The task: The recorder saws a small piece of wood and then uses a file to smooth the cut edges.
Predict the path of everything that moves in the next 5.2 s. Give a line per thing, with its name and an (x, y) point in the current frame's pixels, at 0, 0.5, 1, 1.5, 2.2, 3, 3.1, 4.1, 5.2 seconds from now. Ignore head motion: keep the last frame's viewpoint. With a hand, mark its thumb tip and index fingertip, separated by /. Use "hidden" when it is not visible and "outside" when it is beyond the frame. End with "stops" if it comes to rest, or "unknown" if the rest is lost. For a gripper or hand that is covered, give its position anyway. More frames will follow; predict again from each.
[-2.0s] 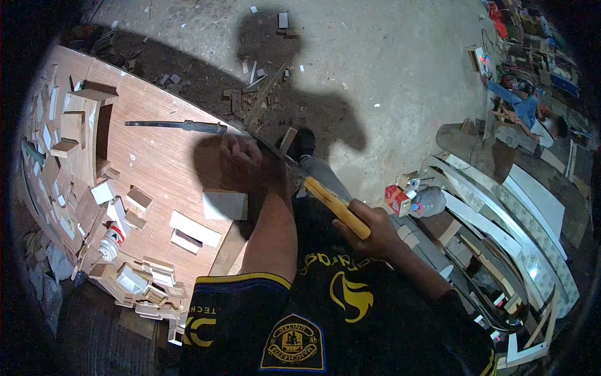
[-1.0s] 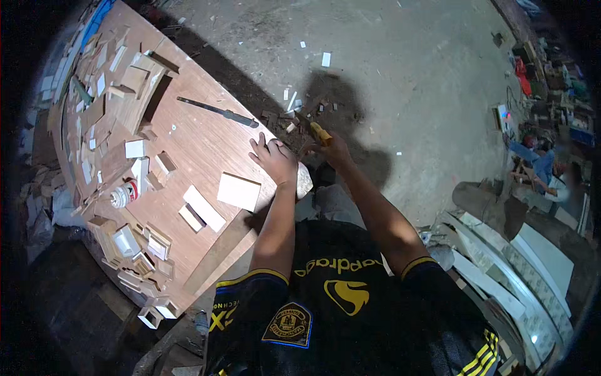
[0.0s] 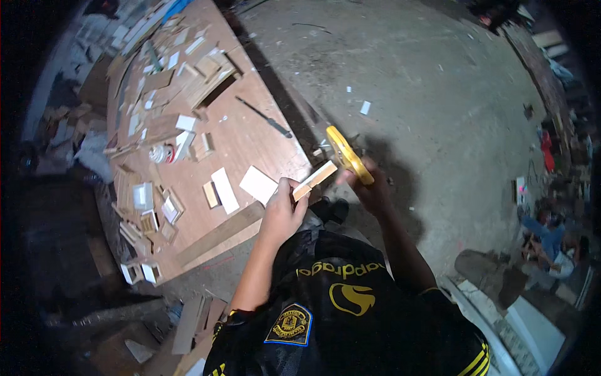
hand saw with yellow handle: (329, 132) (278, 160) (261, 142) (256, 138) (251, 141) stops
long metal file with dark handle: (265, 117) (265, 117) (265, 117) (265, 117) (291, 113) (330, 176) (330, 176) (332, 190) (322, 190)
small notched wood strip: (315, 180) (240, 195) (204, 194) (176, 182) (210, 181) (314, 178) (314, 178) (321, 178) (317, 182)
left hand: (305, 195)/(295, 189) (242, 206)/(240, 204) (202, 203)/(203, 198) (172, 198)/(189, 200) (207, 191)/(216, 192) (312, 182)/(311, 176) (312, 181)/(311, 176) (316, 183)/(316, 177) (317, 182)/(317, 178)
right hand: (341, 177)/(348, 173) (321, 200)/(318, 194) (289, 171)/(292, 170) (284, 176)/(289, 166) (313, 136)/(315, 130) (351, 206)/(350, 194) (349, 206)/(349, 193) (337, 210)/(339, 190) (328, 198)/(331, 190)

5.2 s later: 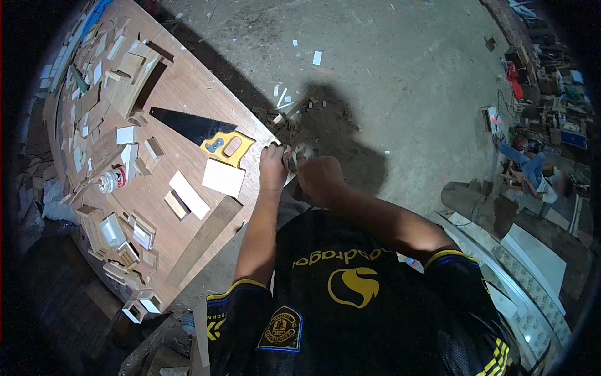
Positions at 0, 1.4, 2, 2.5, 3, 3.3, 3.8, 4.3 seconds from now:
long metal file with dark handle: (297, 164) hidden hidden hidden hidden hidden (275, 149) (282, 143)
small notched wood strip: (286, 153) (288, 137) (289, 131) (286, 133) (283, 134) (286, 131) (292, 139) (292, 137)
left hand: (286, 154)/(286, 149) (282, 148)/(278, 143) (264, 115)/(262, 107) (257, 126)/(254, 116) (254, 126)/(252, 121) (255, 124)/(253, 120) (259, 130)/(259, 132) (260, 130)/(258, 125)
right hand: (306, 171)/(306, 161) (303, 169)/(297, 145) (297, 160)/(295, 145) (295, 156)/(296, 145) (291, 164)/(290, 143) (291, 169)/(292, 147) (289, 165)/(292, 143) (300, 173)/(294, 145)

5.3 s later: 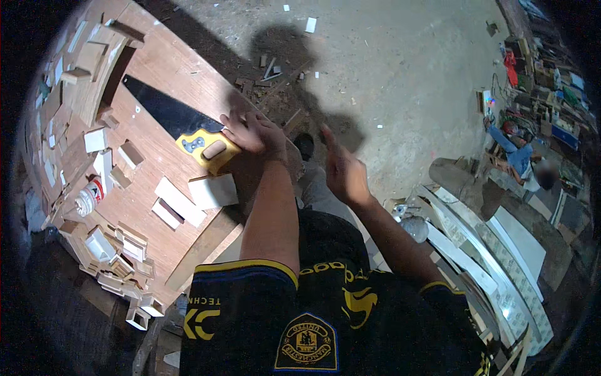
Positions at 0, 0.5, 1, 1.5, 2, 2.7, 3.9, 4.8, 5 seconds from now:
hand saw with yellow handle: (179, 123) (179, 123) (184, 113) (181, 138) (341, 112) (297, 140) (289, 153) (296, 156) (327, 190)
long metal file with dark handle: (315, 115) (199, 88) (198, 82) stops
left hand: (248, 116)/(240, 109) (257, 120)/(247, 110) (259, 109)/(254, 110) (253, 118)/(248, 118) (253, 113)/(249, 110) (249, 112)/(249, 110) (252, 114)/(251, 114) stops
right hand: (324, 159)/(324, 128) (234, 129)/(223, 96) (227, 157)/(223, 148) (223, 182)/(217, 172) (358, 188)/(365, 177) (329, 186)/(334, 177) (318, 200)/(323, 192) (327, 206)/(331, 200) (354, 236)/(358, 227)

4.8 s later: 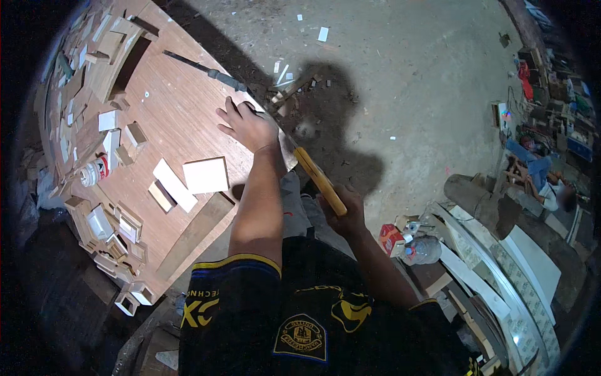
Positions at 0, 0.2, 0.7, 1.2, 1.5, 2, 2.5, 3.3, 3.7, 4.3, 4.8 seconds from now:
hand saw with yellow handle: (295, 149) (326, 187) (343, 165) (319, 163) (319, 166) (288, 148) (289, 140) (282, 132) (289, 135) (306, 168) (314, 171)
left hand: (251, 110)/(248, 104) (253, 107)/(250, 103) (252, 107)/(250, 103) (255, 106)/(253, 104) (256, 106)/(254, 106) (265, 110)/(251, 101) (265, 108)/(254, 104) (253, 102)/(252, 103) (261, 105)/(261, 112) (260, 110)/(256, 115) (258, 111)/(257, 114)
right hand: (320, 199)/(325, 193) (350, 238)/(356, 228) (368, 223)/(373, 216) (351, 213)/(358, 211) (352, 217)/(361, 216) (325, 209)/(336, 207) (322, 200)/(336, 197) (311, 196)/(329, 200) (313, 208)/(328, 192) (330, 243)/(340, 234) (353, 236)/(355, 228)

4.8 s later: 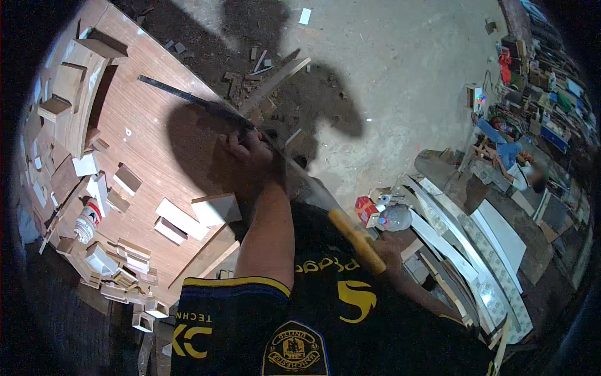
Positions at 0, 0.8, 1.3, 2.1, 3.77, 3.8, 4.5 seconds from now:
hand saw with yellow handle: (322, 199) (306, 175) (305, 180) (308, 186) (392, 130) (392, 128) (397, 96)
small notched wood strip: (291, 140) (288, 142) (297, 139) (292, 138) (272, 150) (272, 150) (267, 140)
left hand: (257, 133)/(256, 135) (256, 132)/(246, 135) (262, 128)/(259, 137) (257, 132)/(250, 135) (220, 147)/(219, 141) (215, 150)/(214, 144) (262, 163)/(250, 155)
right hand: (359, 255)/(360, 247) (332, 227)/(340, 223) (332, 239)/(337, 231) (333, 240)/(339, 237) (399, 164)/(394, 166) (400, 161)/(395, 164) (413, 130)/(409, 137)

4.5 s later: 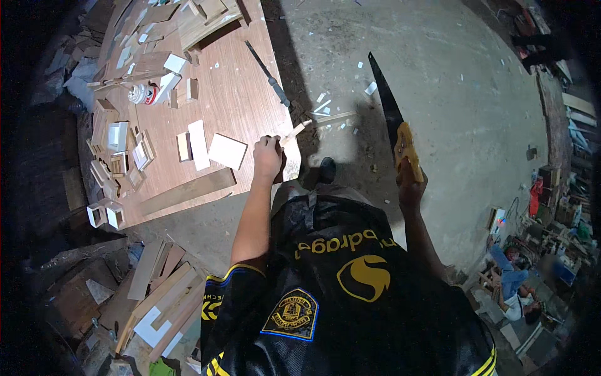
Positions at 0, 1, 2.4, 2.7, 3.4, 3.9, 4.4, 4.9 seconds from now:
hand saw with yellow handle: (394, 119) (277, 123) (254, 115) stops
small notched wood strip: (294, 133) (204, 162) (212, 158) (212, 161) (204, 153) (221, 166) hidden hidden
small dark piece of sandpaper: hidden hidden (238, 162) (241, 161) (226, 167) (227, 156) (228, 167) hidden
left hand: (280, 149)/(277, 137) (198, 172)/(193, 165) (206, 156)/(208, 152) (203, 156)/(206, 152) (210, 157)/(218, 157) (217, 170)/(222, 174) (234, 178)/(237, 180) (253, 179)/(250, 180)
right hand: (405, 161)/(402, 170) (303, 169)/(304, 166) (238, 179)/(237, 168) (241, 178)/(239, 168) (226, 180)/(227, 171) (227, 168)/(235, 165) (227, 171)/(236, 169) (255, 181)/(260, 176)

